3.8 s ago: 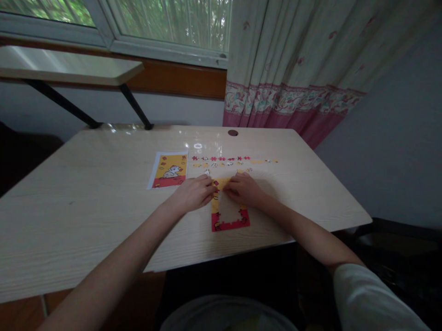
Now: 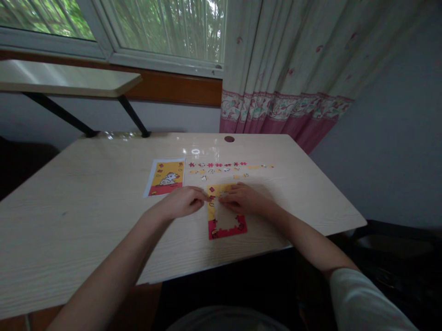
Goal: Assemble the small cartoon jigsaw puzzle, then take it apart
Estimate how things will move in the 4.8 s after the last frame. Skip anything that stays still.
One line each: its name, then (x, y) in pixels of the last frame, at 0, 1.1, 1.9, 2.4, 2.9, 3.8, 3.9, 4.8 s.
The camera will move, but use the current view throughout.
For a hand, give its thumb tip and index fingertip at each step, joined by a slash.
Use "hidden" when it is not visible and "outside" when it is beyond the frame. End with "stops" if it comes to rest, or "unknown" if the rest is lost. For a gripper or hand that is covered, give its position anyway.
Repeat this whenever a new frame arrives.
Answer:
small yellow puzzle piece: (202, 171) (202, 171) (201, 171) (209, 169) (218, 188) (217, 198) stops
left hand: (200, 202)/(212, 202) (201, 170)/(199, 170) (201, 171)/(200, 169) (208, 170)/(210, 165) (217, 189)/(216, 189) (204, 203)/(214, 201) stops

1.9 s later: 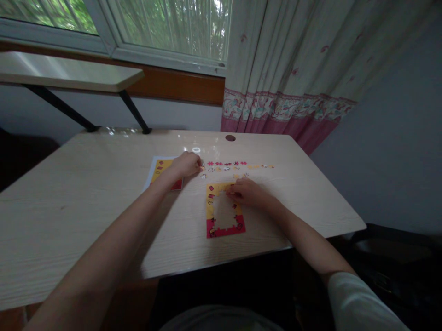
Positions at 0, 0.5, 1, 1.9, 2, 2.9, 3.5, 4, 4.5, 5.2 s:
small yellow puzzle piece: (201, 169) (209, 168) (217, 187) (216, 197) (217, 197) (217, 196) (217, 196) hidden hidden hidden
left hand: (201, 169)/(200, 168) (208, 169)/(210, 163) (217, 188)/(215, 188) (203, 201)/(213, 200) (204, 202)/(214, 201) (206, 203)/(215, 200) (212, 201)/(217, 195) stops
right hand: (230, 195)/(230, 197) (227, 193)/(227, 194) (219, 194)/(220, 187) (219, 200)/(220, 196) (219, 200)/(220, 196) (236, 193)/(232, 188) (239, 193)/(234, 186) (239, 193)/(234, 187) (261, 168)/(258, 167) (258, 170)/(257, 169)

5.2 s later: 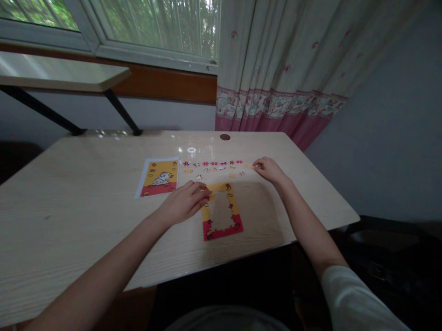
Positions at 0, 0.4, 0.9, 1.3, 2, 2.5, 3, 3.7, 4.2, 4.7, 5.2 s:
plain yellow puzzle piece: (252, 165) (253, 166) (225, 187) (225, 187) (220, 190) (224, 187) (222, 190) stops
left hand: (206, 200)/(211, 195) (205, 200)/(209, 194) (203, 198)/(207, 192) (204, 198)/(208, 192) (203, 198)/(207, 194) (203, 198)/(208, 194) (215, 203)/(222, 195) (215, 201)/(222, 195) (215, 202)/(222, 195) (215, 202)/(222, 195) (201, 193)/(205, 184)
right hand: (254, 168)/(253, 167) (255, 168)/(255, 168) (229, 189)/(229, 189) (228, 190)/(228, 188) (223, 192)/(223, 190) (228, 190)/(228, 189) (229, 190)/(228, 190) (229, 191)/(227, 189) (230, 191)/(228, 190) (228, 189)/(228, 189) (248, 167)/(247, 163)

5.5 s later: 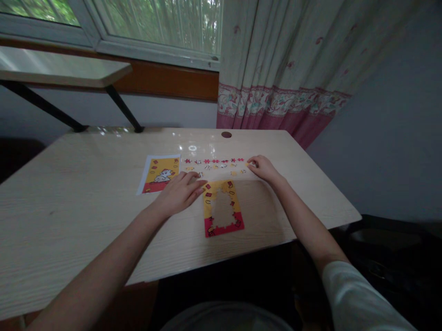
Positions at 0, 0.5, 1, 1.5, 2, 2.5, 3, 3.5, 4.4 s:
plain yellow puzzle piece: (249, 164) (237, 167) (218, 185) (218, 185) (218, 190) stops
left hand: (202, 191)/(206, 183) (206, 192)/(210, 186) (214, 186)/(215, 188) (213, 184)/(214, 187) (209, 196)/(219, 193) stops
right hand: (249, 166)/(248, 163) (241, 170)/(238, 167) (220, 188)/(218, 183) (223, 189)/(223, 185) (224, 193)/(225, 189) (224, 193)/(224, 191) (227, 190)/(225, 189) (227, 188)/(226, 185) (231, 188)/(230, 186)

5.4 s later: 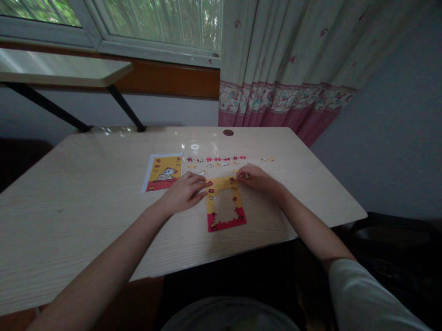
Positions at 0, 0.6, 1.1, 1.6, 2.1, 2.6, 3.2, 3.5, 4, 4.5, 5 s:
yellow puzzle piece with dark spot: (272, 160) (272, 160) (272, 160) (272, 160) (272, 163) (225, 182) (223, 183) (223, 183) (224, 188) (223, 192) (222, 192)
left hand: (205, 193)/(211, 186) (205, 193)/(212, 190) (206, 196)/(217, 195) (205, 197)/(216, 195) (204, 195)/(214, 194) (219, 188)/(221, 181) (219, 188)/(220, 182) (217, 188)/(217, 182) (211, 189)/(216, 183) (209, 194)/(219, 194) (210, 195)/(219, 194)
right hand: (238, 179)/(238, 180) (254, 168)/(252, 168) (276, 159)/(275, 161) (273, 161)/(271, 159) (272, 164)/(272, 163) (229, 181)/(230, 179) (226, 182)/(225, 182) (227, 183)/(227, 183) (229, 190)/(229, 189) (228, 191)/(229, 192) (229, 194)/(226, 195)

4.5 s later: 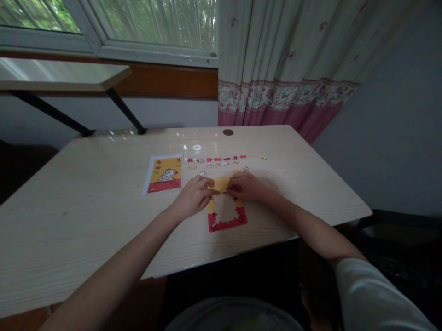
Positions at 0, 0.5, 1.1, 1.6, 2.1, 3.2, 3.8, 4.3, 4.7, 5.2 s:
yellow and white puzzle piece: (264, 158) (264, 158) (264, 158) (264, 158) (265, 159) (248, 162) stops
left hand: (210, 194)/(220, 194) (211, 195)/(220, 194) (201, 192)/(210, 192) (199, 193)/(211, 192) (199, 193)/(210, 192) (199, 193)/(210, 192) (200, 193)/(211, 192) (199, 192)/(210, 191) (186, 174)/(189, 168) (187, 174)/(188, 169)
right hand: (229, 191)/(230, 191) (231, 194)/(228, 194) (236, 190)/(233, 183) (237, 188)/(233, 182) (269, 161)/(268, 161) (254, 163)/(249, 162) (237, 186)/(234, 183) stops

